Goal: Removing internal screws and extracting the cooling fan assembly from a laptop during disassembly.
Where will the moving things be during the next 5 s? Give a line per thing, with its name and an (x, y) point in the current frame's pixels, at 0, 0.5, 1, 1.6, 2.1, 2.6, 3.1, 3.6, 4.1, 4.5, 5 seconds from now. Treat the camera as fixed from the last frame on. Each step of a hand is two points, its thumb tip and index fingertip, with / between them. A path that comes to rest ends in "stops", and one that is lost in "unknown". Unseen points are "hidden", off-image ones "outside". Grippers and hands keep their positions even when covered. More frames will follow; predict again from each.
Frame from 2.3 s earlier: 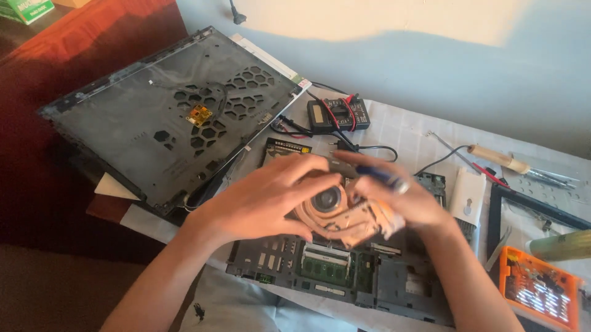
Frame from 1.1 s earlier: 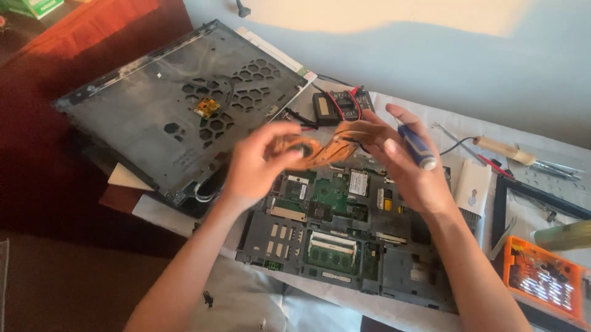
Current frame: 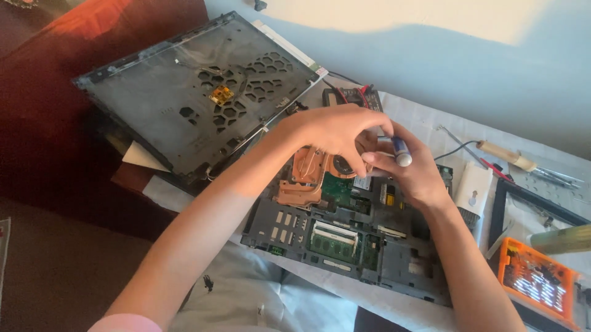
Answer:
copper cooling fan and heatsink assembly: (321, 169) (321, 166) (311, 177) (311, 180) (320, 174) (318, 170) (307, 163) (311, 164) (311, 166) (309, 161) (309, 158)
blue-handled screwdriver: (399, 148) (395, 150) (372, 168) (365, 171) (383, 158) (385, 154) (363, 176) (358, 175) stops
left hand: (361, 178)/(390, 140) (298, 156)/(301, 135) (292, 156)/(298, 153) (291, 158)/(303, 158) (284, 144)/(299, 129) (321, 149)/(310, 158) (292, 147)/(279, 131) (295, 152)/(290, 132) (307, 175)/(313, 153) (312, 165)/(299, 126) (309, 162)/(291, 123)
right hand: (363, 157)/(374, 121) (361, 162)/(374, 122) (343, 173)/(352, 140) (338, 198)/(343, 139) (352, 193)/(359, 141) (352, 177)/(362, 129) (338, 208)/(333, 160) (334, 203)/(331, 156) (329, 202)/(327, 160) (328, 204)/(327, 158) (329, 211)/(327, 157)

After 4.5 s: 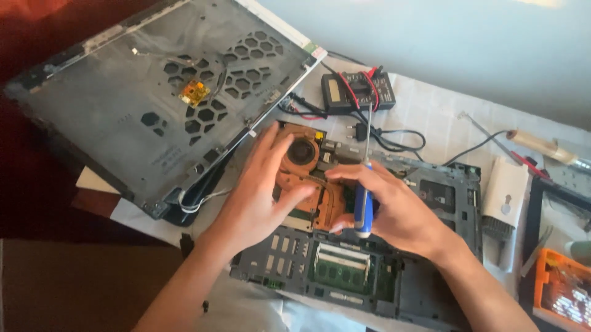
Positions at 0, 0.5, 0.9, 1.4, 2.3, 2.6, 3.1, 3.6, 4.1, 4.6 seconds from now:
copper cooling fan and heatsink assembly: (307, 179) (308, 176) (309, 177) (314, 183) (309, 185) (306, 188) (305, 181) (303, 183) (301, 186) (302, 191)
blue-handled screwdriver: (365, 194) (364, 199) (371, 198) (394, 176) (380, 195) (373, 203) (369, 199) (366, 201) (366, 200) (371, 198)
left hand: (310, 187)/(293, 134) (307, 183)/(282, 131) (301, 181)/(283, 127) (317, 216)/(290, 137) (309, 204)/(295, 176) (303, 196)/(290, 195) (306, 199)/(301, 191) (305, 197)/(301, 185) (279, 202)/(278, 177) (246, 203)/(272, 197)
right hand: (332, 231)/(330, 176) (334, 240)/(330, 174) (337, 226)/(336, 175) (358, 204)/(363, 158) (346, 243)/(340, 181) (341, 246)/(333, 188) (337, 236)/(331, 179) (335, 238)/(329, 183) (332, 233)/(327, 182) (336, 231)/(332, 182)

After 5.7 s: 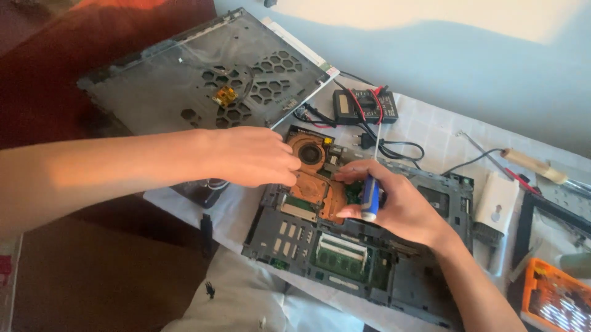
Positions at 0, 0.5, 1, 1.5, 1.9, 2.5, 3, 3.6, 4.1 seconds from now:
blue-handled screwdriver: (371, 188) (373, 185) (372, 188) (368, 193) (368, 193) (382, 181) stops
left hand: (276, 166)/(272, 177) (277, 161)/(279, 175) (274, 164)/(269, 176) (273, 165)/(268, 176) (272, 169)/(272, 175) (261, 166)/(273, 173) (266, 164)/(264, 179) (253, 166)/(257, 185) (259, 172)/(264, 189)
right hand: (336, 215)/(339, 171) (341, 211)/(339, 172) (340, 214)/(337, 174) (339, 221)/(337, 176) (339, 222)/(337, 175) (359, 188)/(352, 162) stops

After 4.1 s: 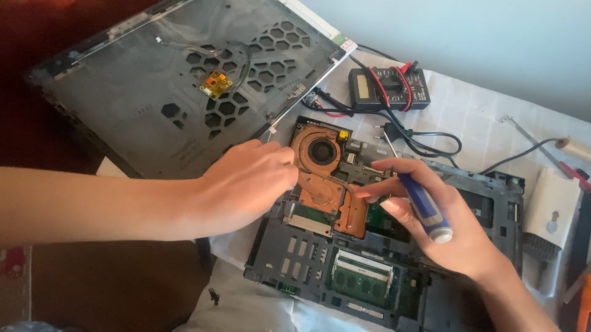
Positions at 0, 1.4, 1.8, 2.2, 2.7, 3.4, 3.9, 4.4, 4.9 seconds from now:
left hand: (262, 177)/(268, 198) (260, 179)/(271, 192) (249, 179)/(264, 189) (267, 180)/(271, 189) (270, 177)/(271, 192) (256, 174)/(260, 190) (262, 180)/(273, 178) (262, 185)/(273, 187) (257, 182)/(271, 189)

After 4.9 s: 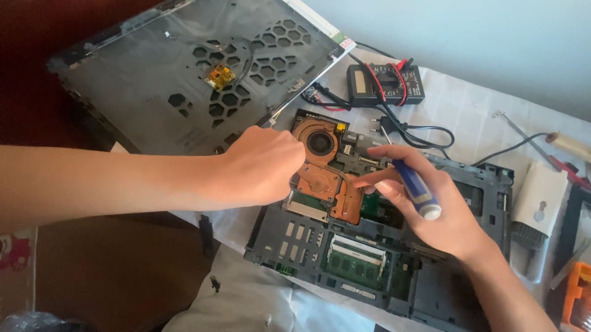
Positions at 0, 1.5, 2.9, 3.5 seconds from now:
blue-handled screwdriver: (412, 181) (417, 176) (456, 164) (371, 123)
left hand: (258, 168)/(271, 174) (257, 162)/(265, 176) (288, 179)/(302, 171) (341, 162)/(347, 156)
right hand: (379, 186)/(371, 156) (385, 177)/(377, 154) (466, 150)/(408, 136) (337, 133)/(348, 156)

